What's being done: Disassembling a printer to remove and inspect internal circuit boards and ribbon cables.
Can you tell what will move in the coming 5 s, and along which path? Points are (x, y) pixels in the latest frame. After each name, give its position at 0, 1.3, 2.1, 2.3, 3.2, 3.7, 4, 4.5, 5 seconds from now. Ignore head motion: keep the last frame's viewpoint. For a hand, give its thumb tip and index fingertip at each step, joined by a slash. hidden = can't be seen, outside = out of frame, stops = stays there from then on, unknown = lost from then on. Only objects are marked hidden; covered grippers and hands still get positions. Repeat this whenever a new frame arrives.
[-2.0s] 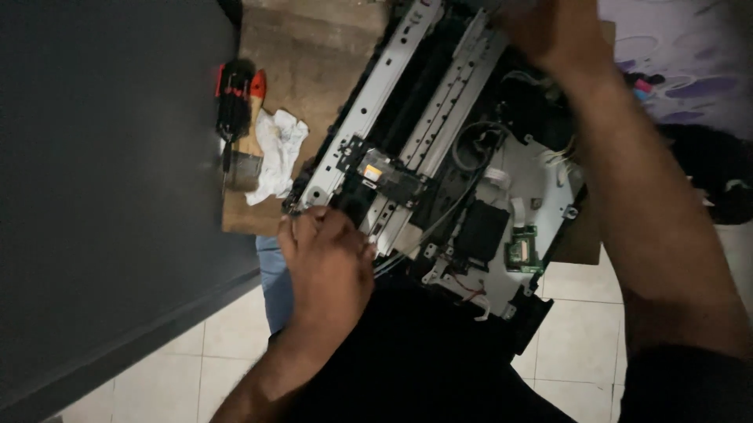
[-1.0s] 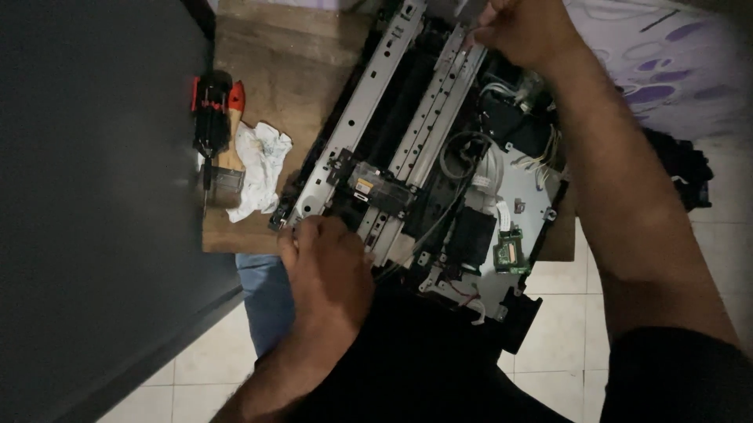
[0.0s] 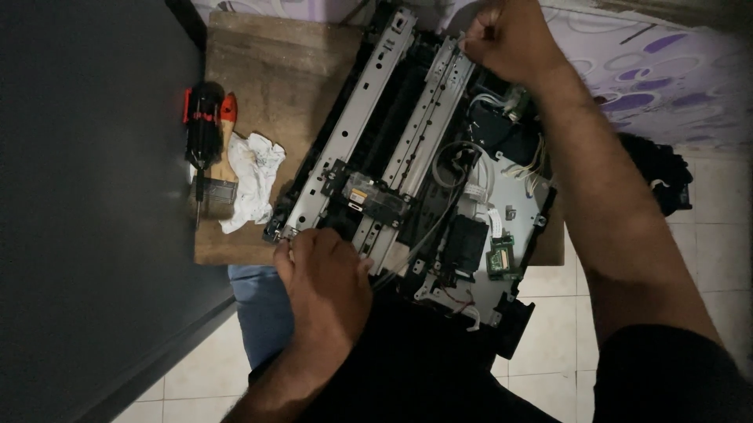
opened printer chassis: (418, 190) hidden (394, 216) (423, 180) (422, 186) (439, 186) (428, 173) (454, 184) (433, 169)
left hand: (364, 266)/(358, 260) (288, 288)/(245, 256) (297, 262)/(220, 229) (281, 229)/(223, 183) (282, 299)/(279, 246) (292, 257)/(306, 217) (266, 242)/(286, 184) (290, 203)/(294, 173) (295, 183)/(295, 161)

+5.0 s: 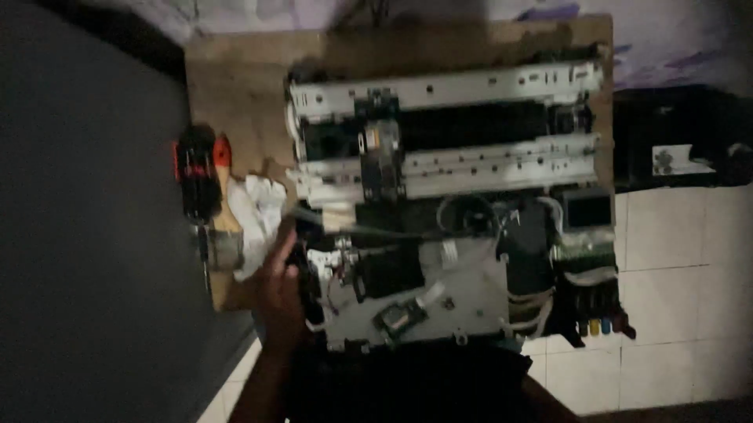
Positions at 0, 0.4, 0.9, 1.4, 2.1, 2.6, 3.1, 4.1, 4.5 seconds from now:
opened printer chassis: (449, 211) (440, 218) (437, 231) (435, 227) (438, 239) stops
clear ink tubes with white connector: (359, 229) (359, 229) (359, 229) (359, 229) (359, 229) (346, 221) (328, 227) (343, 223) (352, 220)
left hand: (293, 270)/(294, 238) (288, 275)/(291, 241) (286, 291)/(285, 260) (289, 294)/(289, 260) (290, 295)/(290, 261) (274, 257)/(282, 233) (247, 225)/(260, 221) (348, 228)/(357, 201) (354, 220)/(360, 202)
right hand: (517, 309)/(519, 298) (524, 287)/(526, 278) (589, 283)/(603, 270) (604, 261)/(597, 252) (680, 316)/(596, 239) (670, 313)/(597, 241) (665, 293)/(596, 237) (481, 359)/(495, 303) (424, 299)/(411, 243)

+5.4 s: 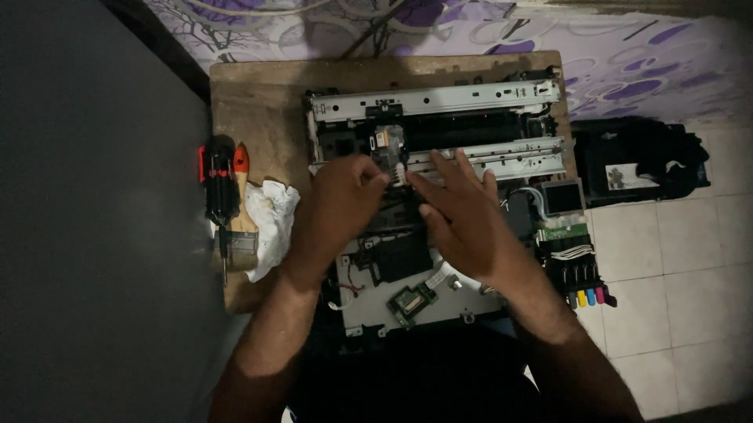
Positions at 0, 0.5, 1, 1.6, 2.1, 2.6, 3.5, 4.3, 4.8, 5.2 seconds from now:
clear ink tubes with white connector: (386, 188) (388, 190) (392, 188) (390, 187) (390, 187) (390, 189) (384, 192) (371, 222) stops
left hand: (380, 175)/(380, 185) (382, 178)/(375, 192) (387, 184)/(375, 192) (384, 182)/(374, 190) (386, 180)/(373, 187) (382, 182)/(374, 187) (368, 176)/(367, 186) (344, 226)/(343, 189) (392, 229)/(401, 185) (396, 225)/(398, 186)
right hand: (429, 211)/(408, 175) (424, 215)/(406, 180) (411, 226)/(410, 187) (406, 230)/(407, 186) (401, 236)/(403, 187) (399, 240)/(397, 189) (401, 234)/(403, 185) (428, 255)/(432, 194) (471, 309)/(462, 295) (484, 313)/(472, 294)

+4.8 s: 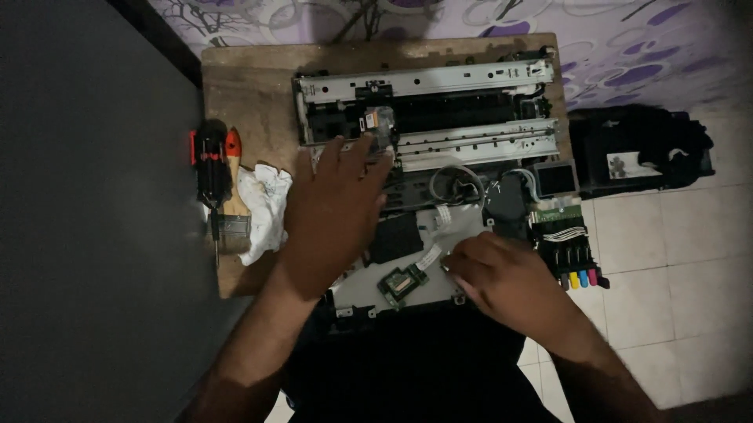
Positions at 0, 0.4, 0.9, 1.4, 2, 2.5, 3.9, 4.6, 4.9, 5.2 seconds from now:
clear ink tubes with white connector: (346, 181) (346, 181) (346, 181) (346, 181) (346, 181) (346, 181) (346, 181) (337, 182) (325, 179) (329, 186)
small metal clip: (446, 266) (453, 265) (524, 161) (572, 233) (541, 241) hidden hidden hidden hidden (382, 214)
left hand: (377, 199)/(383, 153) (380, 194)/(381, 155) (383, 200)/(385, 170) (378, 207)/(388, 160) (355, 222)/(355, 175) (415, 313)/(414, 299) (345, 175)/(347, 156) (333, 178)/(329, 161) (311, 169)/(318, 164) (351, 200)/(367, 175)
right hand: (459, 277)/(450, 264) (471, 280)/(458, 261) (518, 163)/(533, 163) (574, 244)/(592, 244) (533, 250)/(548, 242) (414, 317)/(408, 300) (429, 160)/(426, 154) (421, 148)/(421, 139) (433, 144)/(426, 131) (381, 236)/(387, 206)

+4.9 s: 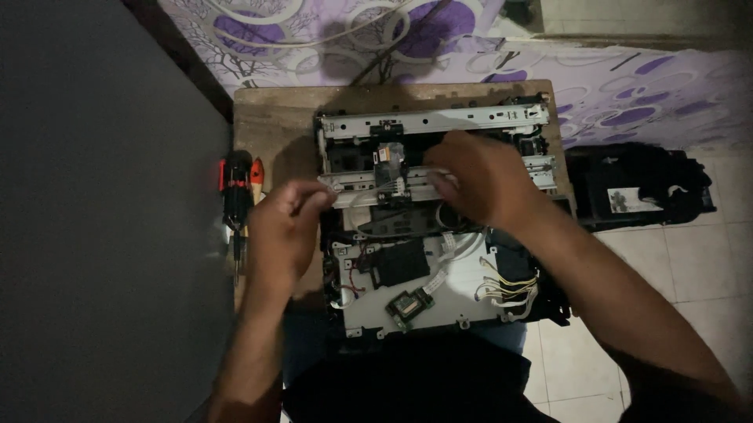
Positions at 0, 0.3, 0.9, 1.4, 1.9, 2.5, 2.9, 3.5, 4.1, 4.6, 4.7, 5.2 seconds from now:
small metal clip: hidden (389, 237) (396, 240) (401, 243) (409, 242) (416, 181) (408, 184) (406, 183) (404, 181) (402, 181) (399, 183) hidden
left hand: (326, 198)/(332, 193) (361, 223)/(375, 202) (394, 245)/(387, 215) (400, 241)/(399, 235) (407, 244)/(404, 238) (415, 239)/(392, 198) (417, 230)/(395, 195) (407, 226)/(397, 191) (406, 224)/(393, 189) (408, 225)/(395, 188) (409, 225)/(395, 188) (406, 236)/(395, 185)
right hand: (436, 176)/(429, 165) (388, 257)/(393, 229) (400, 244)/(394, 217) (406, 254)/(402, 234) (415, 250)/(414, 244) (423, 185)/(421, 184) (418, 188)/(416, 185) (416, 183)/(416, 185) (413, 187)/(416, 183) (412, 186)/(405, 186) (411, 192)/(400, 192) (466, 252)/(465, 188)

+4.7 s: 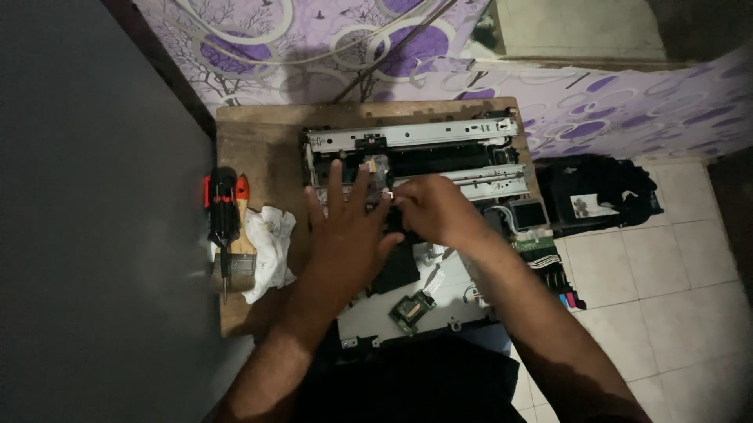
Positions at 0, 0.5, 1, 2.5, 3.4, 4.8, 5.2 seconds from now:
small green circuit board with ribbon cable: (411, 310) (411, 310) (411, 310) (517, 276) (538, 226) (560, 248) hidden
left hand: (400, 234)/(386, 201) (399, 244)/(387, 197) (300, 307)/(285, 271) (290, 229)/(286, 204) (435, 269)/(431, 202) (326, 188)/(314, 126) (298, 113)/(322, 97)
right hand: (401, 203)/(390, 205) (456, 256)/(453, 197) (545, 296)/(548, 250) (533, 278)/(528, 257) (551, 212)/(547, 198) (567, 255)/(565, 235) (502, 330)/(494, 326)

